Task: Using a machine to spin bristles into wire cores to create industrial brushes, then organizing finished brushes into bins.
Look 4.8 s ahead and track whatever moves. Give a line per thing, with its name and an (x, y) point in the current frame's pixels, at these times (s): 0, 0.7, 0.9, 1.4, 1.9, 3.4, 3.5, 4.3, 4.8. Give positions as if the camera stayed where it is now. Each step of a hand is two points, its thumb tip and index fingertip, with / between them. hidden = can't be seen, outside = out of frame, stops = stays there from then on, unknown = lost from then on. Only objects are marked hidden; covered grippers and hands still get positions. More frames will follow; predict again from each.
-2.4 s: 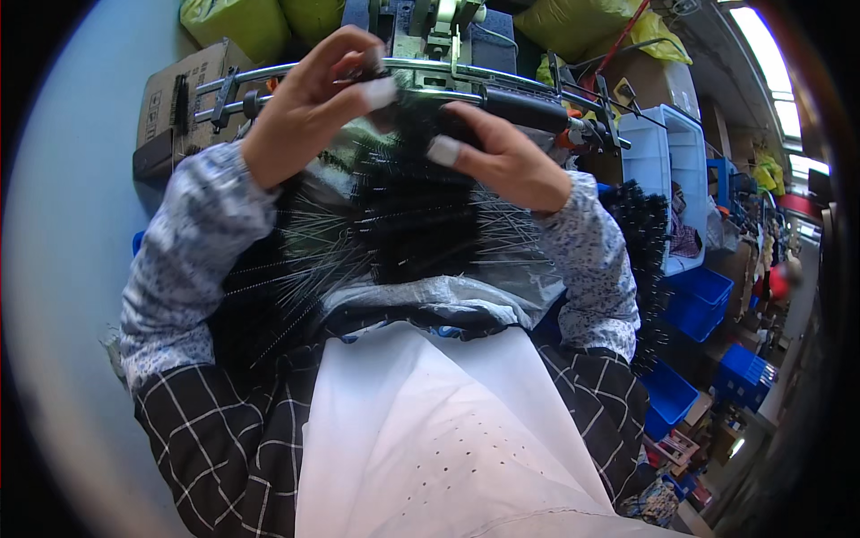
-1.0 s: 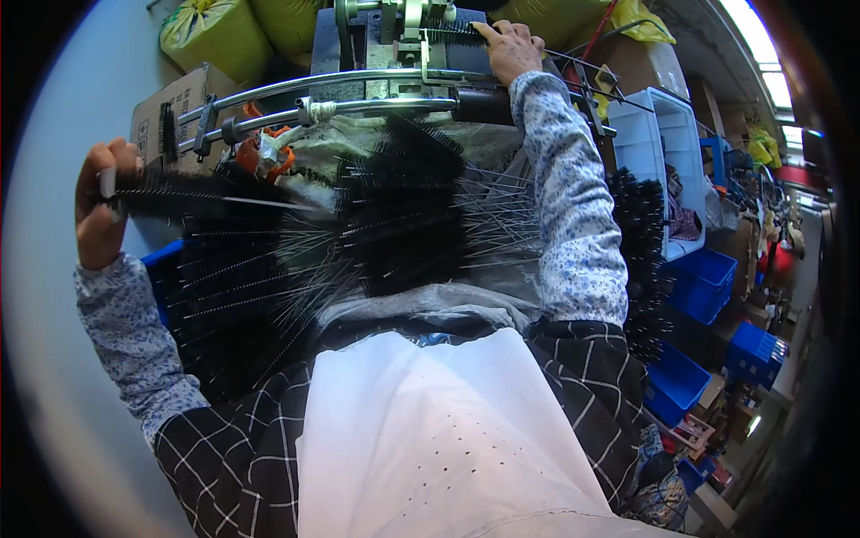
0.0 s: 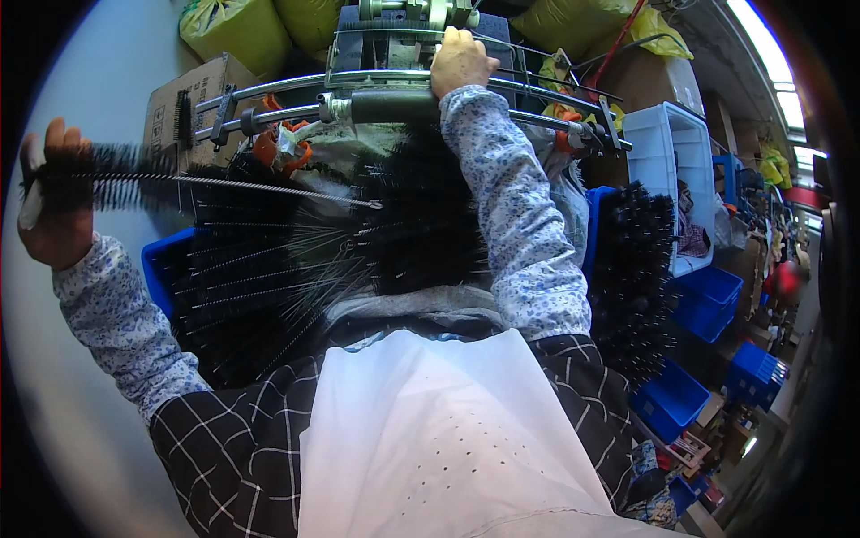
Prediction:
black wire-stem brush: (450, 38) (546, 51) (553, 60) hidden hidden hidden hidden hidden hidden
black wire-stem brush: (168, 179) (186, 152) (260, 149) (471, 99) (523, 64) (458, 41) (468, 41) hidden hidden
black wire-stem brush: hidden hidden hidden hidden hidden (153, 182) (150, 184) (409, 129) (521, 64)
sliding carriage with black grip: (396, 106) (521, 115) (514, 113) (514, 113) (514, 113) (430, 106) (442, 106) (510, 113) (510, 113)
right hand: (449, 48)/(451, 41) (558, 50)/(565, 40) (576, 67)/(569, 61) (451, 121)/(446, 85) (504, 61)/(496, 42) (470, 53)/(477, 42) (480, 55)/(488, 43) (557, 106)/(537, 86) (513, 69)/(511, 47)

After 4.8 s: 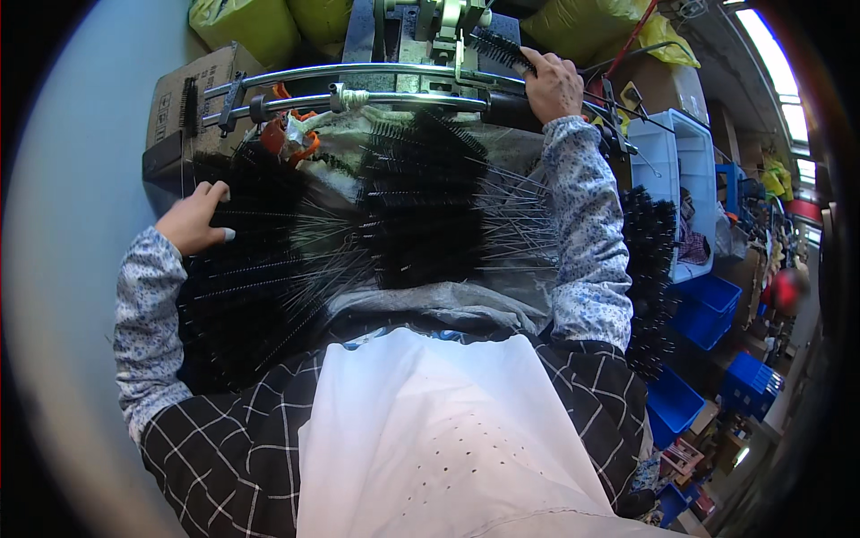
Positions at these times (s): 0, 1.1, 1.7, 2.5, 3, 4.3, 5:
black wire-stem brush: (535, 65) (530, 44) (516, 41) (545, 50) hidden hidden hidden
black wire-stem brush: hidden (252, 194) (260, 192) (233, 208) (163, 250) (534, 52) (529, 50)
black wire-stem brush: hidden hidden hidden hidden hidden (247, 217) (163, 229)
sliding carriage with black grip: (521, 110) (521, 110) (488, 104) (529, 112) (524, 114) (524, 114) (504, 110)
left hand: (229, 229)/(226, 193) (174, 181)/(175, 166) (184, 192)/(184, 161) (145, 205)/(130, 198) unknown
right hand: (527, 69)/(526, 47) (521, 52)/(525, 26) (516, 56)/(525, 42) (553, 64)/(556, 51) (602, 128)/(587, 110) (520, 54)/(517, 33) (533, 62)/(543, 48)

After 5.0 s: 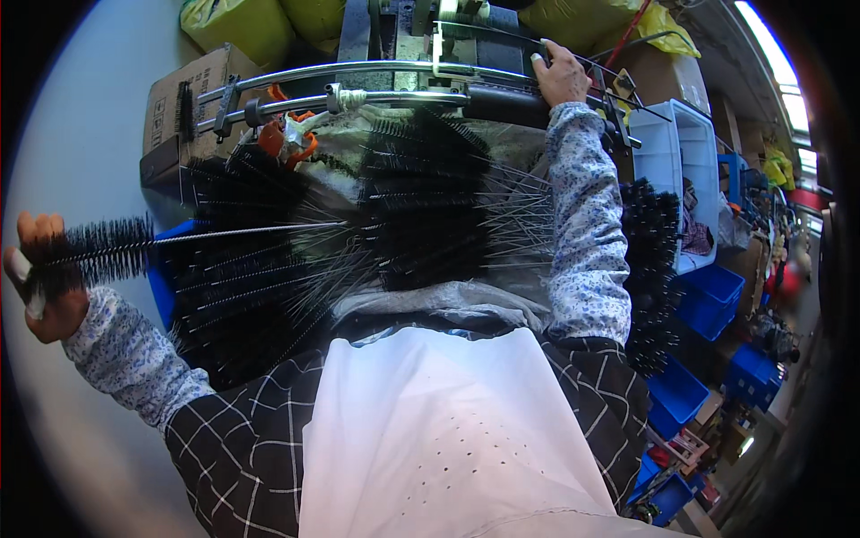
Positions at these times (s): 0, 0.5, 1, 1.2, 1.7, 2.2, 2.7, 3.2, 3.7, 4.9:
black wire-stem brush: (532, 43) (457, 25) (550, 47) (560, 54) hidden hidden hidden hidden hidden hidden
black wire-stem brush: (161, 241) (172, 197) (155, 148) (275, 141) (460, 127) (532, 55) (526, 41) (545, 45) (458, 26) hidden
black wire-stem brush: hidden hidden hidden hidden hidden hidden (222, 303) (182, 299) (146, 278) (427, 156)
sliding carriage with black grip: (511, 106) (418, 98) (533, 114) (526, 106) (526, 106) (526, 106) (526, 106) (525, 106) (414, 96) (530, 108)
right hand: (537, 56)/(547, 41) (469, 41)/(472, 33) (566, 52)/(570, 44) (588, 61)/(583, 55) (464, 125)/(447, 90) (519, 51)/(512, 37) (514, 43)/(504, 22) (549, 60)/(560, 45) (467, 38)/(469, 32) (562, 146)/(539, 104)

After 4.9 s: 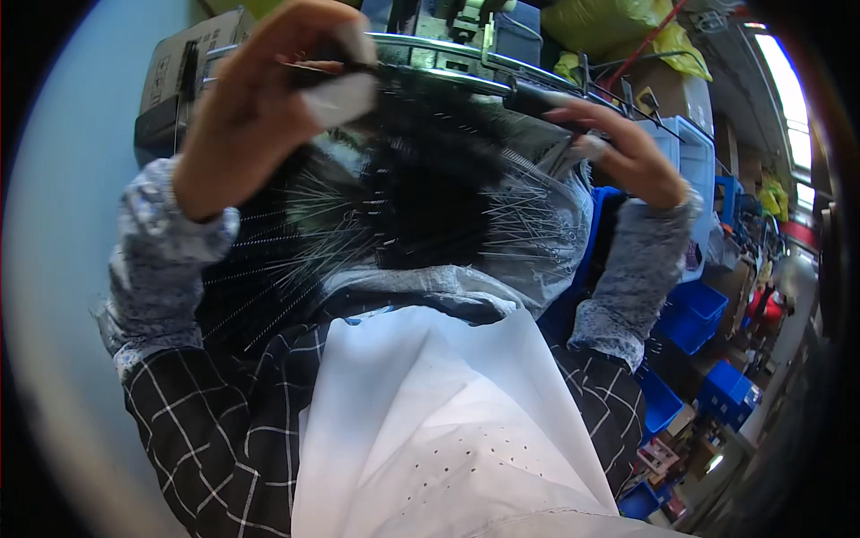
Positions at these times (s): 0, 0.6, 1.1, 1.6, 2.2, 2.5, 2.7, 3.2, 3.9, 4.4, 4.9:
black wire-stem brush: (457, 128) (562, 61) (558, 56) (573, 49) (509, 22) (492, 17) (542, 36) (592, 60) hidden hidden hidden
black wire-stem brush: hidden hidden hidden (211, 243) (139, 220) (140, 197) (135, 198) (392, 89) (560, 55) (552, 43) (572, 49)
sliding carriage with black grip: (548, 105) (548, 105) (548, 105) (547, 107) (464, 81) (445, 77) (512, 93) (553, 104) stops
left hand: (329, 99)/(356, 39) (237, 277)/(244, 234) (237, 291)/(245, 247) (97, 291)/(103, 236) unknown
right hand: (577, 142)/(558, 100) (553, 58)/(553, 43) (550, 55)/(549, 38) (568, 60)/(585, 39) (513, 35)/(516, 30) (496, 33)/(498, 25) (544, 52)/(550, 36) (612, 72)/(607, 67) (550, 58)/(549, 37) (541, 43)/(531, 23) (575, 67)/(590, 50)

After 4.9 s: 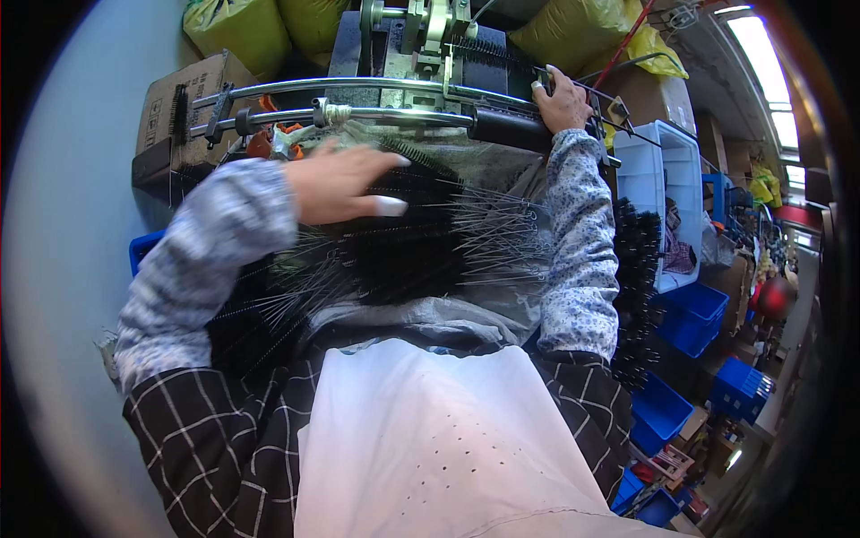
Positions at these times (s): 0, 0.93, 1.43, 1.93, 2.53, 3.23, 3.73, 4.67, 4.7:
black wire-stem brush: (535, 69) (466, 53) (548, 70) hidden hidden hidden hidden hidden hidden
black wire-stem brush: hidden (250, 271) (163, 248) (345, 118) (526, 78) (524, 74) (544, 71) (459, 50) (467, 52)
black wire-stem brush: hidden hidden hidden hidden hidden (142, 241) (120, 214) (171, 173) (161, 179)
sliding carriage with black grip: (511, 128) (425, 116) (524, 131) (513, 128) (513, 128) (513, 128) (516, 130) (420, 117) (430, 118)
left hand: (390, 208)/(387, 161) (178, 298)/(176, 273) (53, 297)/(55, 269) (201, 151)/(209, 93) (213, 306)/(203, 271) (53, 274)/(45, 248) unknown
right hand: (539, 87)/(553, 67) (466, 68)/(476, 53) (567, 71)/(571, 66) (515, 139)/(492, 102) (517, 80)/(515, 63) (515, 77)/(509, 59) (542, 88)/(560, 66) (468, 69)/(476, 55) (477, 71)/(485, 56)

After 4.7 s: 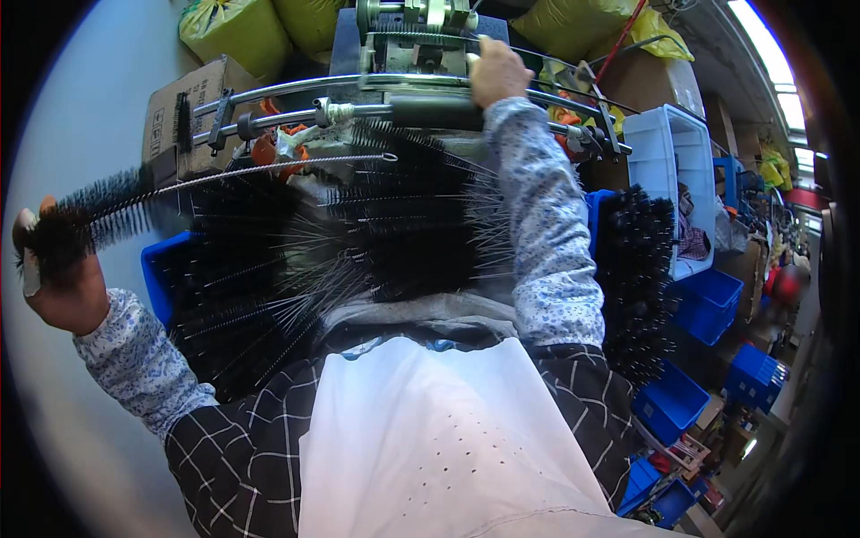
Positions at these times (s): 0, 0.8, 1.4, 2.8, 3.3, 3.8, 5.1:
black wire-stem brush: (164, 190) (405, 140) (533, 68) (467, 42) (501, 44) (557, 58) hidden
black wire-stem brush: hidden hidden hidden (249, 243) (237, 247) (155, 274) (524, 57)
sliding carriage with black grip: (437, 110) (524, 121) (524, 121) (428, 108) (467, 112) (519, 121) (519, 121)
left hand: (26, 276)/(23, 223) (271, 111)/(294, 73) (240, 300)/(229, 268) (156, 276)/(157, 242) (158, 274)/(148, 254) (41, 304)/(45, 305) (156, 315)/(149, 286)
right hand: (481, 61)/(489, 45) (570, 116)/(556, 92) (521, 68)/(518, 52) (477, 56)/(489, 42) (506, 62)/(510, 46) (581, 69)/(582, 65) (514, 60)/(508, 41)

